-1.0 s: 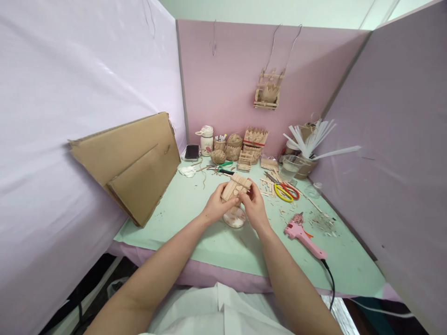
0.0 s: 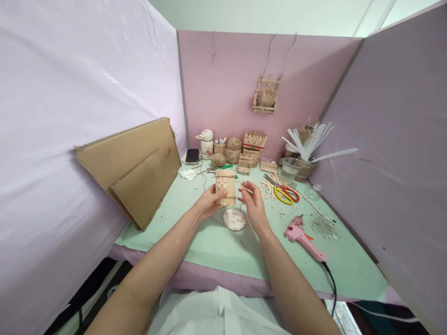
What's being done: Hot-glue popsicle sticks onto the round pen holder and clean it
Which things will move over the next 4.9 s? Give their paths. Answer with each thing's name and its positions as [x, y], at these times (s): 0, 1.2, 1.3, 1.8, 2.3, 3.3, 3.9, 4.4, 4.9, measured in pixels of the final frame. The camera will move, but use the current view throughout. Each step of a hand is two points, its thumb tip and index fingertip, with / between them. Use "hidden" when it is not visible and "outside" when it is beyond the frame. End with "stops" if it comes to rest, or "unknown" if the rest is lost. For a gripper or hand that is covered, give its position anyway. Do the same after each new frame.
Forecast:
pink hot glue gun: [300, 236] [300, 236] [300, 236] [300, 236] [300, 236] [300, 236] [299, 235] [312, 230] [314, 230]
short wooden stick piece: hidden [224, 205] [224, 205] [229, 203] [228, 205] [234, 197] [231, 199] stops
left hand: [227, 189]/[227, 182] [219, 190]/[213, 171] [213, 179]/[208, 170] [230, 204]/[232, 206] [225, 203]/[225, 206] [231, 197]/[230, 202] stops
right hand: [244, 191]/[246, 182] [262, 187]/[263, 185] [262, 188]/[263, 185] [261, 189]/[262, 186] [250, 191]/[249, 190] [238, 196]/[236, 203] [300, 232]/[306, 227] [316, 236]/[320, 241] unknown

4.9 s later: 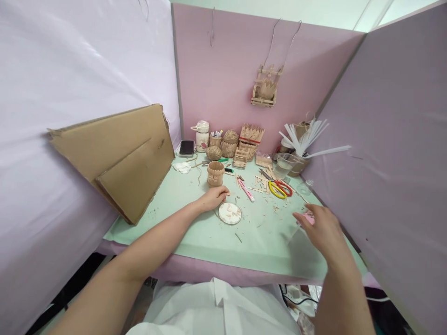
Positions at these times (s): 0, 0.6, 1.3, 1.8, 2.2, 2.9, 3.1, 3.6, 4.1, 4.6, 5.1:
left hand: [227, 194]/[228, 197] [225, 195]/[230, 194] [235, 214]/[235, 213] [229, 197]/[232, 198] [229, 194]/[229, 193] [233, 195]/[231, 192] stops

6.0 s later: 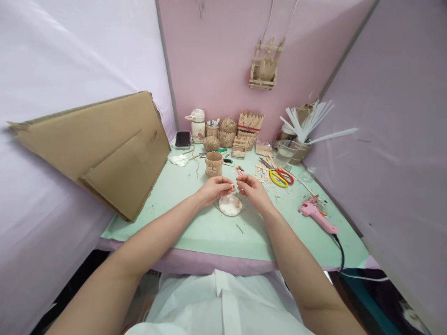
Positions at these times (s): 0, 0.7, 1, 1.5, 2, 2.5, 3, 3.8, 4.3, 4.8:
tiny wooden decoration piece: hidden hidden hidden hidden [240, 199] [237, 192] [236, 190] [236, 187] [237, 187] [243, 181]
left hand: [235, 185]/[233, 184] [235, 183]/[230, 179] [235, 184]/[230, 179] [236, 184]/[230, 180] [233, 183]/[229, 181] [232, 194]/[234, 193] [234, 188]/[234, 192] [236, 187]/[234, 191] [235, 189]/[235, 191] [239, 203]/[241, 206]
right hand: [237, 183]/[236, 181] [237, 183]/[236, 185] [237, 184]/[235, 186] [235, 183]/[233, 183] [242, 198]/[239, 200] [240, 192]/[237, 193] [238, 190]/[238, 187] [240, 183]/[238, 184] [239, 184]/[239, 187] [243, 180]/[243, 184]

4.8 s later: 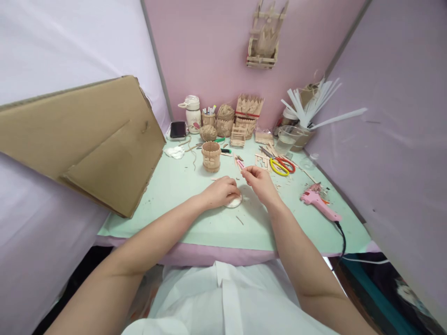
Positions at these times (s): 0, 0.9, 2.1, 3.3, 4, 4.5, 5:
tiny wooden decoration piece: [242, 171] [240, 174] [235, 177] stops
left hand: [238, 194]/[241, 198] [232, 184]/[236, 186] [236, 178]/[234, 173] [236, 178]/[230, 170] [236, 182]/[230, 173] [237, 181]/[236, 183] [237, 178]/[234, 182]
right hand: [242, 171]/[242, 175] [240, 174]/[240, 177] [237, 176]/[238, 180] [236, 176]/[236, 180] [236, 178]/[235, 180] [237, 175]/[236, 179] [238, 172]/[236, 177]

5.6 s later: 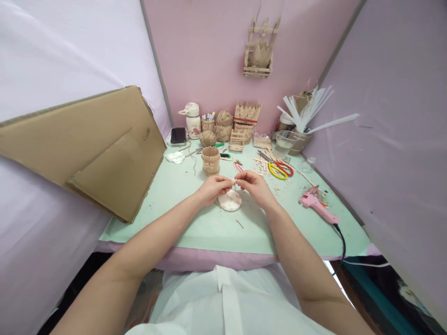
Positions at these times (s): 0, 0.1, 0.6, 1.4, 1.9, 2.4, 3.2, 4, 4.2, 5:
right hand: [236, 180]/[236, 180] [237, 180]/[237, 181] [238, 179]/[237, 182] [237, 180]/[235, 178] [238, 180]/[238, 180] [236, 178]/[235, 179] [235, 181]/[236, 183] [240, 180]/[241, 184] [252, 197]/[251, 201] [311, 204]/[321, 200]

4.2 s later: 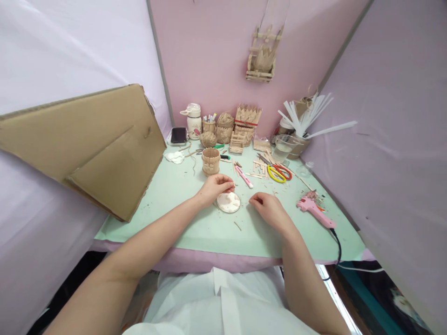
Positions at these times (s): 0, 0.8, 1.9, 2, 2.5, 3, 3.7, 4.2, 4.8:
pink hot glue gun: [312, 208] [311, 205] [269, 208] stops
right hand: [252, 199]/[250, 204] [310, 208]/[319, 205] [269, 210]/[255, 206] [268, 210]/[254, 209] [270, 210]/[254, 210] [269, 210]/[253, 212] stops

